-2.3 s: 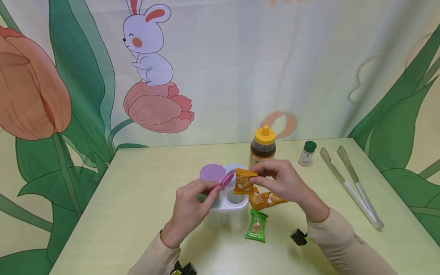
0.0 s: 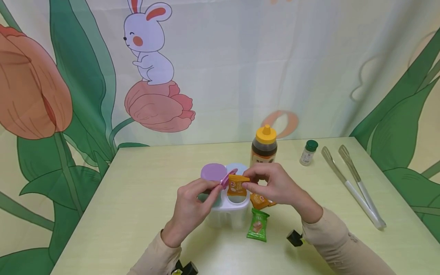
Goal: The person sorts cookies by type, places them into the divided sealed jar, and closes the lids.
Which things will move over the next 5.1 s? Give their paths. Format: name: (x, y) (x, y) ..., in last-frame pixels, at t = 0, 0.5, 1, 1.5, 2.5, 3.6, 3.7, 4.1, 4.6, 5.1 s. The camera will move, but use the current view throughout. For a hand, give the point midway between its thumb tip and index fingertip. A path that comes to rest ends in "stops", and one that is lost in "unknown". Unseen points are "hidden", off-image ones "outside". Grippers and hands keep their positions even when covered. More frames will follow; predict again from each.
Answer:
right hand: (242, 181) (242, 182) (241, 183) (243, 185) (242, 185) (252, 181) (253, 181) (253, 182) (253, 184) (253, 186)

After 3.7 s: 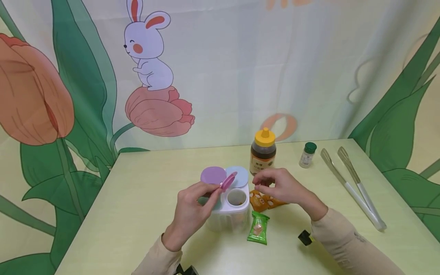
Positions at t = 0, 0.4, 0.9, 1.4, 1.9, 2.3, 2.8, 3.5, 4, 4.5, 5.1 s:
right hand: (252, 183) (252, 185) (252, 187) (252, 189) (252, 189) (252, 191) (251, 192) (250, 194) (252, 194) (253, 193) (256, 188)

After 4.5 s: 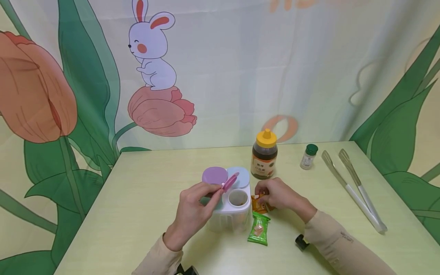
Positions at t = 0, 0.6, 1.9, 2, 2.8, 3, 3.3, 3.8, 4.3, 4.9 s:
orange cookie packet: (260, 203) (261, 201) (263, 198) (263, 198) (264, 195) (265, 194) (266, 194) (266, 193) (264, 190) (260, 187)
right hand: (254, 194) (257, 189) (261, 188) (261, 188) (264, 184) (264, 183) (265, 182) (265, 180) (263, 178) (261, 176)

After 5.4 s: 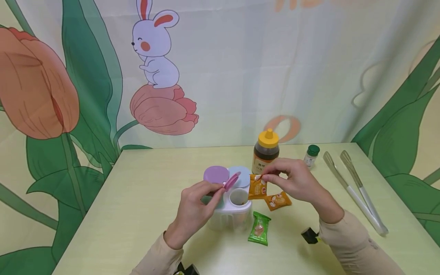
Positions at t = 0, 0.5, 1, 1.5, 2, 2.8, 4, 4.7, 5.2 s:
orange cookie packet: (258, 186) (252, 187) (247, 186) (243, 187) (240, 189) (240, 191) (239, 194) (239, 196) (238, 199)
right hand: (259, 175) (254, 176) (251, 176) (248, 176) (244, 177) (243, 179) (240, 184) (241, 187) (240, 190)

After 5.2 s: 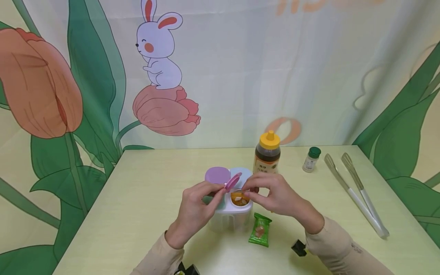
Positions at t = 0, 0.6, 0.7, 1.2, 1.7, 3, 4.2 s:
right hand: (242, 190) (242, 199) (242, 198) (247, 191) (255, 187) (265, 190) (268, 198)

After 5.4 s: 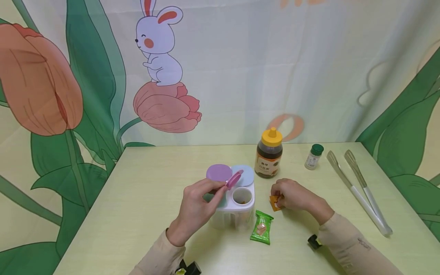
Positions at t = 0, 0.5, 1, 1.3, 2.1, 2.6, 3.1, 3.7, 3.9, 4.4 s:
orange cookie packet: (276, 202) (277, 197) (273, 191) (271, 188) (270, 185) (269, 184) (267, 184) (255, 184) (249, 186) (243, 190)
right hand: (271, 196) (270, 192) (269, 186) (268, 183) (267, 179) (267, 178) (266, 178) (255, 178) (250, 181) (244, 185)

